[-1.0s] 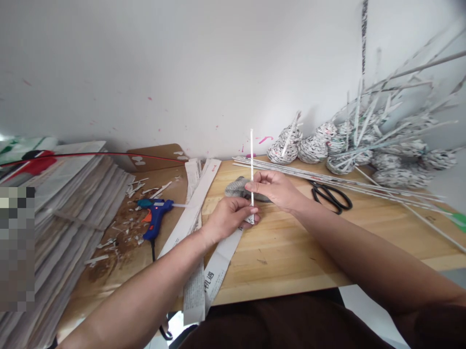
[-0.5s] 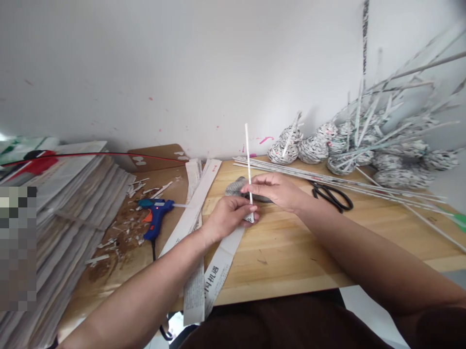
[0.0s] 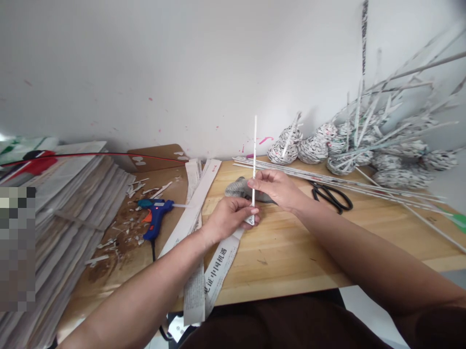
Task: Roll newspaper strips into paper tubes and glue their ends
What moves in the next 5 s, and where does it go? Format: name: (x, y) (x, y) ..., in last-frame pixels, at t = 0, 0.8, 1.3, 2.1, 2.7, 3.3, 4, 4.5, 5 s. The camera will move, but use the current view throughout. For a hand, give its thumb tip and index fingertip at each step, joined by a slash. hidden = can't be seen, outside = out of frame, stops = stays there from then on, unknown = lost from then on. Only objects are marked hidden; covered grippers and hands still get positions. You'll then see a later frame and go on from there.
rolled newspaper tube: (254, 184) (258, 182) (260, 181) (256, 172) (259, 165) (257, 160) (261, 152) (252, 150) (257, 148)
right hand: (248, 182)/(251, 187) (254, 174)/(249, 178) (259, 168)/(258, 174) (254, 178)/(254, 184) (254, 179)/(256, 186) (251, 183)/(257, 188) (252, 186)/(253, 191) (251, 189)/(249, 195) (252, 184)/(252, 191)

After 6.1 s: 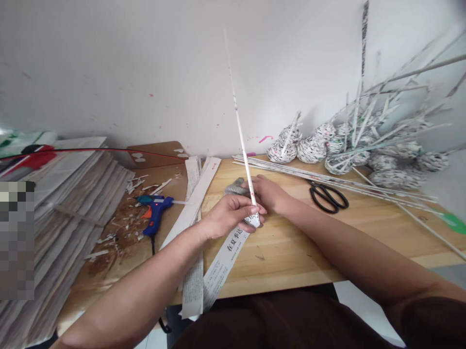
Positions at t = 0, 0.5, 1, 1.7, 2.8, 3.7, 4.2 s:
rolled newspaper tube: (242, 141) (241, 143) (245, 136) (251, 128) (260, 128) (255, 127) (255, 128)
right hand: (243, 196)/(243, 194) (245, 180)/(249, 189) (252, 184)/(242, 189) (251, 184)/(245, 192) (253, 184)/(254, 185) (252, 184)/(249, 191) (250, 182)/(250, 187)

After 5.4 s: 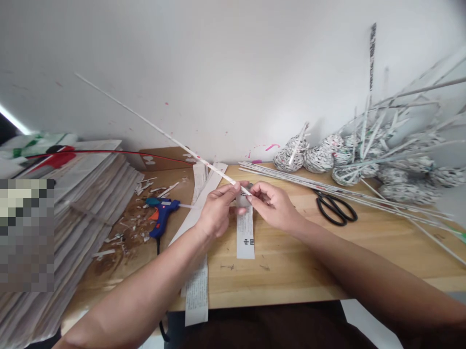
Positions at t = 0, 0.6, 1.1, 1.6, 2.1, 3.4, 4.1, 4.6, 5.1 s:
rolled newspaper tube: (173, 140) (177, 144) (224, 138) (263, 127) (268, 124) (177, 126) (160, 120) (232, 113) (270, 109)
left hand: (243, 184)/(247, 184) (244, 185)/(249, 185) (257, 199)/(264, 201) (269, 218)/(272, 222) (268, 218)/(271, 223) (247, 188)/(248, 187) (249, 189)/(247, 192) (266, 215)/(267, 213) (262, 215)/(265, 210)
right hand: (249, 198)/(251, 200) (250, 196)/(252, 200) (259, 183)/(250, 186) (257, 196)/(259, 197) (257, 196)/(256, 198) (249, 201)/(253, 198) (248, 201)/(252, 205) (253, 199)/(245, 200) (256, 201)/(251, 198)

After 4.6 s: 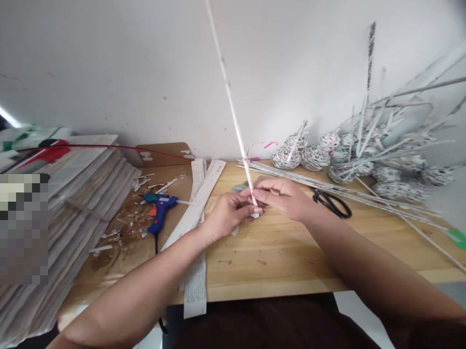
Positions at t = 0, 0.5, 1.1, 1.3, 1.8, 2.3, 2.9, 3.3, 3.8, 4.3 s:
rolled newspaper tube: (232, 109) (270, 105) (348, 100) (333, 150) (388, 192) (330, 192) (288, 235) (289, 239) (283, 235) (281, 250)
left hand: (264, 211)/(265, 209) (261, 211)/(263, 206) (255, 203)/(256, 200) (254, 199)/(251, 199) (248, 189)/(250, 184) (225, 169)/(225, 170) (218, 164)/(220, 169) (217, 165)/(219, 167) (217, 165)/(221, 168) (217, 166)/(222, 170)
right hand: (252, 194)/(244, 196) (255, 197)/(250, 194) (252, 198)/(254, 194) (254, 195)/(258, 194) (267, 180)/(277, 182) (232, 203)/(233, 205) (271, 224)/(270, 221) (266, 222)/(266, 227) (259, 219)/(265, 224) (258, 217)/(258, 231)

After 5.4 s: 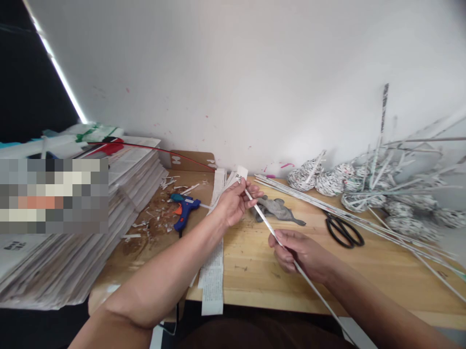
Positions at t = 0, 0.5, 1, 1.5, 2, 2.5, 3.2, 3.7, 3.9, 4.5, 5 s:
rolled newspaper tube: (295, 262) (294, 255) (295, 256) (298, 263) (297, 258) (302, 256) (318, 295) (297, 311) (287, 312) (277, 314) (271, 304)
left hand: (245, 179)/(250, 184) (245, 180)/(249, 186) (244, 178)/(248, 185) (243, 179)/(249, 185) (242, 178)/(248, 185) (247, 177)/(251, 185) (246, 199)/(251, 209) (224, 226)/(229, 237) (217, 230)/(222, 240) (206, 232)/(213, 242) (195, 233)/(202, 244)
right hand: (275, 230)/(270, 245) (273, 230)/(273, 239) (271, 230)/(271, 236) (274, 225)/(272, 242) (268, 224)/(266, 232) (268, 215)/(268, 226) (266, 236)/(265, 245) (248, 263)/(253, 272) (242, 265)/(244, 275) (233, 266)/(238, 287) (241, 277)/(249, 299)

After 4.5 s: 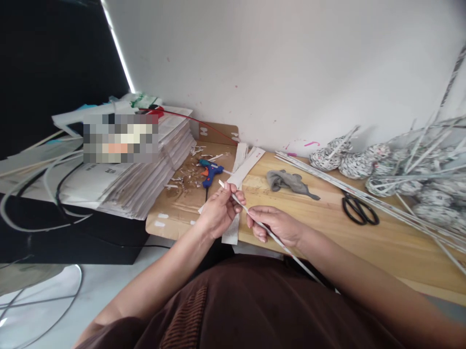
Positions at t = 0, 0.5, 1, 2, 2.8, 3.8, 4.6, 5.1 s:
rolled newspaper tube: (281, 244) (277, 237) (266, 222) (263, 237) (240, 228) (234, 228) (228, 227) (223, 222)
blue hot glue gun: (211, 171) (211, 171) (211, 171) (211, 171) (211, 171) (211, 171) (220, 164) (226, 159)
left hand: (231, 183)/(236, 191) (223, 182)/(227, 191) (205, 178)/(210, 183) (212, 190)/(218, 188) (210, 193)/(213, 183) (203, 195)/(200, 194) (195, 194)/(195, 196) (187, 187)/(189, 187)
right hand: (250, 210)/(252, 226) (256, 217)/(260, 235) (271, 228)/(274, 240) (231, 208)/(232, 223) (203, 191)/(208, 198) (200, 186)/(206, 191) unknown

